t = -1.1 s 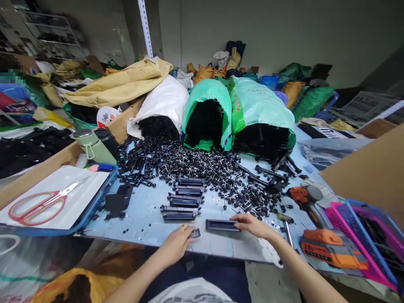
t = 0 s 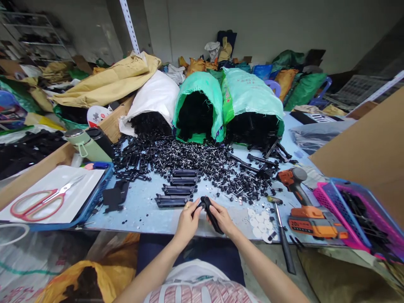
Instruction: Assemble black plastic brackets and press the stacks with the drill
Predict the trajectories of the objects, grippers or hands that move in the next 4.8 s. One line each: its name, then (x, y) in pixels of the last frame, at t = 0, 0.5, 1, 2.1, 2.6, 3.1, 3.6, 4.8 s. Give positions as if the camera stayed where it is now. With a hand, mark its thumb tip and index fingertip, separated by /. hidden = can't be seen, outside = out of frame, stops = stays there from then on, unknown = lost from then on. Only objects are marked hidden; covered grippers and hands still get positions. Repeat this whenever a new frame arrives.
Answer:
black plastic channel bracket: (212, 215) (209, 210) (209, 224) (202, 215) (198, 217) (211, 215) (206, 215) (205, 216)
black plastic bracket arm: (196, 208) (199, 206) hidden hidden hidden (201, 227) stops
black plastic link bar: hidden hidden (237, 159) (224, 219) (219, 223) (226, 221) (220, 223) (217, 223)
left hand: (200, 208)/(202, 199) (199, 206)/(201, 198) (205, 222)/(215, 216) (209, 217)/(213, 211) (217, 230)/(212, 213) (222, 200)/(224, 196) (191, 209)/(189, 210) (191, 219)/(196, 214)
right hand: (210, 206)/(205, 197) (206, 215)/(204, 199) (234, 156)/(235, 147) (226, 222)/(227, 216) (222, 226)/(224, 222) (231, 204)/(231, 200) (226, 217)/(220, 216) (221, 217)/(216, 217)

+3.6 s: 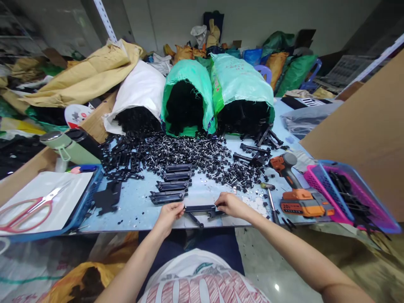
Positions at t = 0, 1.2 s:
left hand: (184, 204)/(184, 205) (186, 213)/(191, 208)

